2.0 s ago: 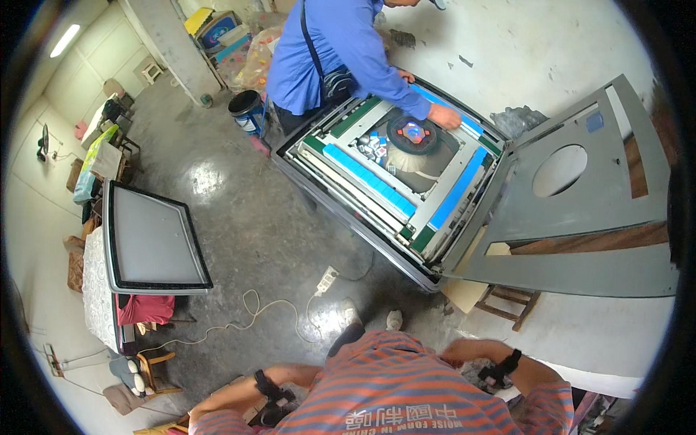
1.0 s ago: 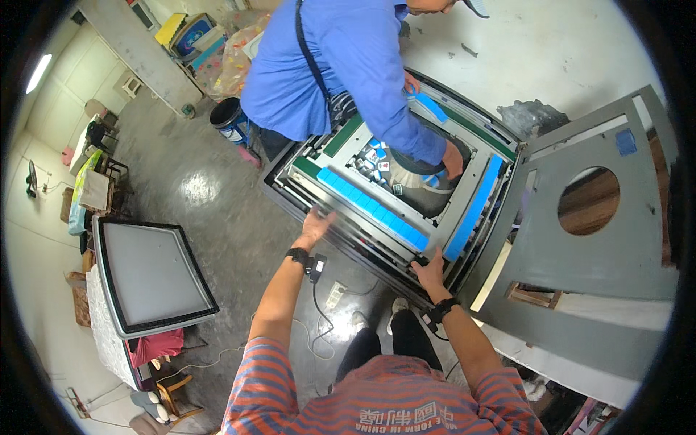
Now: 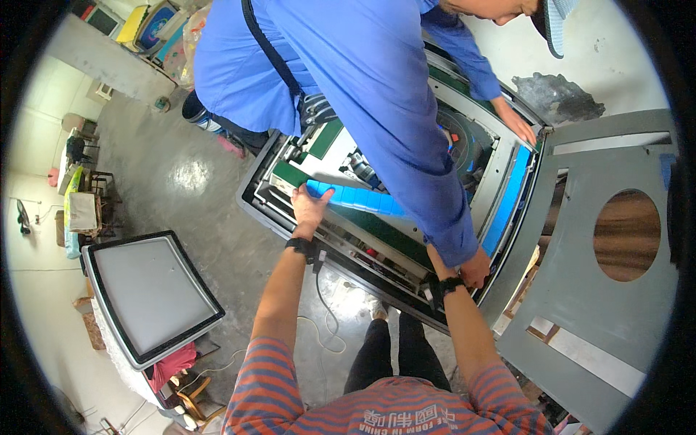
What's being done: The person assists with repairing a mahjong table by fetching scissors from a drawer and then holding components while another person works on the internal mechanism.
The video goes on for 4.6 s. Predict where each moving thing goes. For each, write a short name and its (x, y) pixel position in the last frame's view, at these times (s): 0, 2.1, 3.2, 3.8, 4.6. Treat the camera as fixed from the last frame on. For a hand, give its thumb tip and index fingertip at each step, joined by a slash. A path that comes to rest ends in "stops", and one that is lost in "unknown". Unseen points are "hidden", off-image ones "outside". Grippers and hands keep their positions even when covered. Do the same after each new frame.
left hand: (333, 193)/(305, 184) (348, 363)/(347, 362) (355, 366)/(352, 363) (354, 366)/(351, 362) (355, 369)/(353, 368)
right hand: (428, 233)/(438, 224) (436, 357)/(435, 348) (445, 350)/(444, 344) stops

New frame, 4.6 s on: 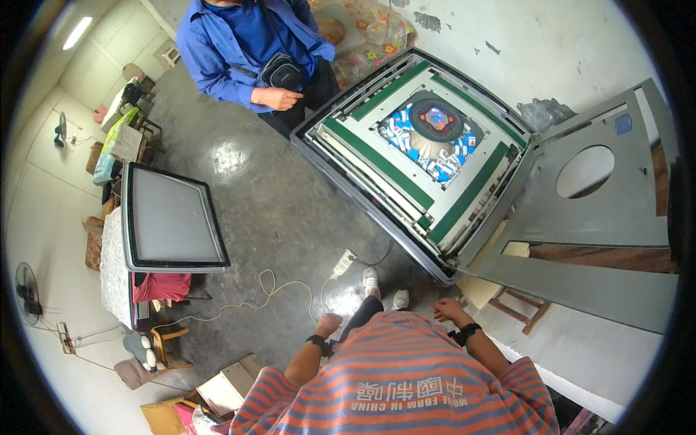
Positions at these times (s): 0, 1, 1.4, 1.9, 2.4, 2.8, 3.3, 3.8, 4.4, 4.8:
left hand: (342, 322)/(340, 322) (344, 319)/(342, 321) (346, 321)/(345, 322) (350, 322)/(347, 325) (345, 325)/(342, 328) (335, 307)/(333, 308) (316, 301)/(314, 302) (309, 303)/(309, 302) (315, 316)/(319, 321) (331, 319)/(334, 322)
right hand: (434, 304)/(433, 306) (434, 301)/(434, 303) (435, 301)/(435, 303) (437, 303)/(436, 304) (434, 311)/(433, 312) (419, 311)/(419, 313) (405, 306)/(406, 308) (373, 245)/(373, 247) (315, 95)/(319, 100) (306, 70)/(308, 77)

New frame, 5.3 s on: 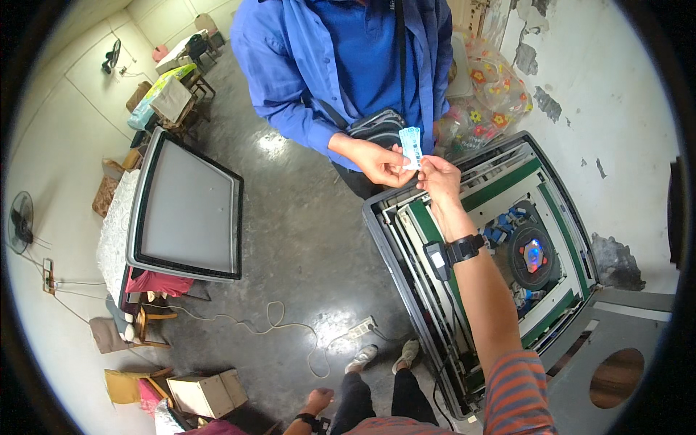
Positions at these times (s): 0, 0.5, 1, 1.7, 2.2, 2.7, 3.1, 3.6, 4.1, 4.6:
left hand: (331, 391)/(332, 393) (329, 389)/(329, 389) (321, 362)/(318, 361) (372, 411)/(368, 406) (382, 428)/(378, 421) (394, 426)/(390, 422) outside unknown
right hand: (420, 157)/(415, 158) (420, 179)/(417, 171) (452, 392)/(453, 385) outside outside outside outside unknown

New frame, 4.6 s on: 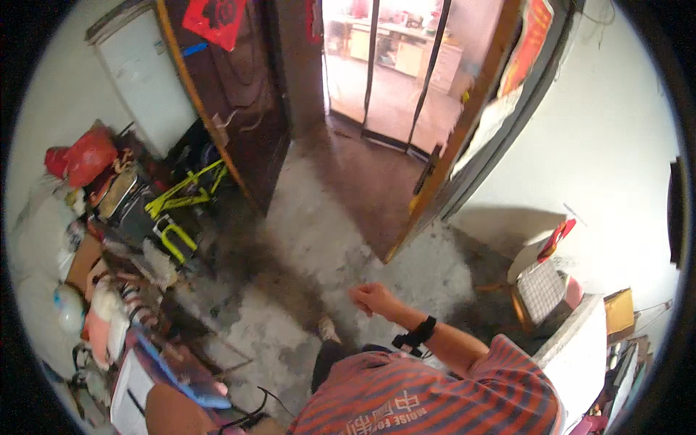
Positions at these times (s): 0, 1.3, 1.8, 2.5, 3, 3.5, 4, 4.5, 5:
black-handled scissors: hidden hidden hidden hidden hidden hidden (445, 74) (446, 73) (460, 69)
white drawer: hidden (438, 74) (438, 74) (438, 74) (438, 74) (438, 71) (436, 65) (435, 61) (434, 56)
clear plastic curtain panel: (399, 76) (416, 41) (422, 28) (478, 52) (456, 51) (435, 52) (417, 54) stops
left hand: outside/(194, 417) outside outside (440, 51)/(439, 51) (439, 72)/(438, 71) (439, 78)/(438, 77) (438, 79)/(436, 77) (441, 78)/(438, 77) (445, 75)/(440, 76)
right hand: (353, 290)/(358, 303) (393, 61)/(391, 63) (443, 46)/(442, 48) (497, 56)/(501, 54) (475, 86)/(475, 90) (459, 73)/(459, 75) (448, 76)/(447, 77) (447, 74)/(448, 74) (463, 69)/(464, 69)

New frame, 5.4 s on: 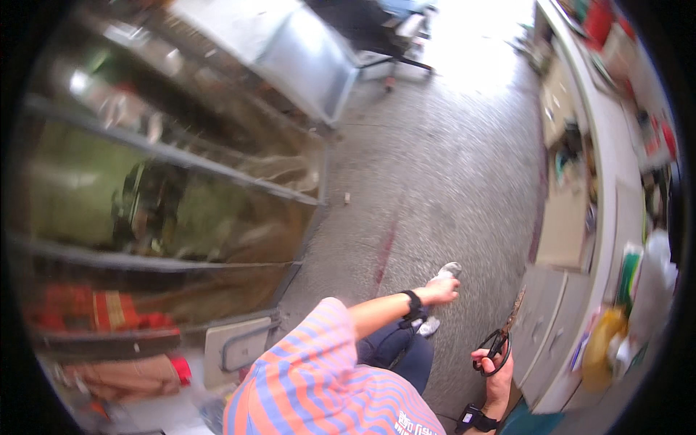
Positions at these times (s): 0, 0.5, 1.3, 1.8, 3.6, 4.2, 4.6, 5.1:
black-handled scissors: (503, 335) (304, 226) (186, 160) (171, 138) (124, 269) (127, 294) (127, 309) (128, 317)
clear plastic curtain panel: (152, 204) (152, 204) (115, 254) (147, 260) hidden hidden hidden hidden
clear plastic curtain panel: (185, 114) (185, 114) (264, 68) hidden hidden hidden hidden hidden
left hand: (455, 293)/(456, 286) (259, 206)/(257, 202) (152, 239)/(141, 245) (135, 281)/(130, 291) (154, 287)/(157, 289) (144, 308)/(147, 309) (145, 321)/(148, 323) (139, 329)/(141, 330)
right hand: (484, 358)/(499, 333) (304, 228)/(307, 233) (179, 166)/(179, 163) (168, 138)/(169, 141) (123, 268)/(126, 269) (126, 297)/(127, 297) (126, 309)/(128, 309) (127, 318)/(129, 318)

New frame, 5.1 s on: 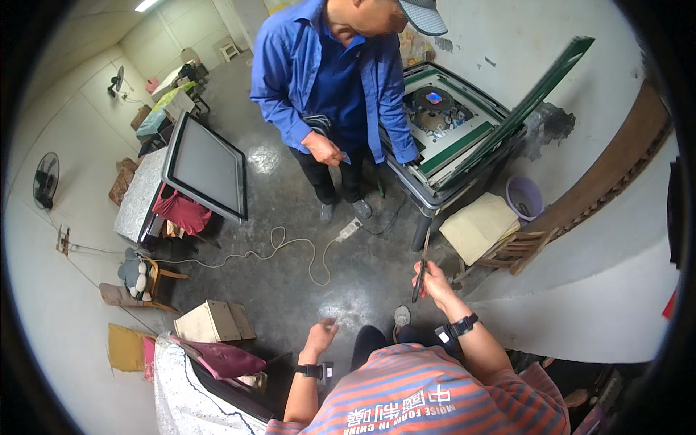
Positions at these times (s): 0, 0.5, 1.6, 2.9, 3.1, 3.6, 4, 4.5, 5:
black-handled scissors: (422, 268) (411, 215) (421, 200) (422, 201) (421, 203) (420, 204) (420, 203) (379, 200) (369, 172)
left hand: (337, 325)/(333, 319) (335, 269)/(331, 267) (362, 257)/(358, 256) (362, 262)/(358, 261) (361, 263)/(358, 262) unknown
right hand: (417, 264)/(416, 267) (407, 211)/(409, 212) (416, 198)/(418, 202) (417, 204)/(417, 205) (416, 205)/(416, 207) (415, 208)/(415, 208) (414, 207)/(415, 208) (376, 206)/(379, 206) (382, 175)/(381, 174)

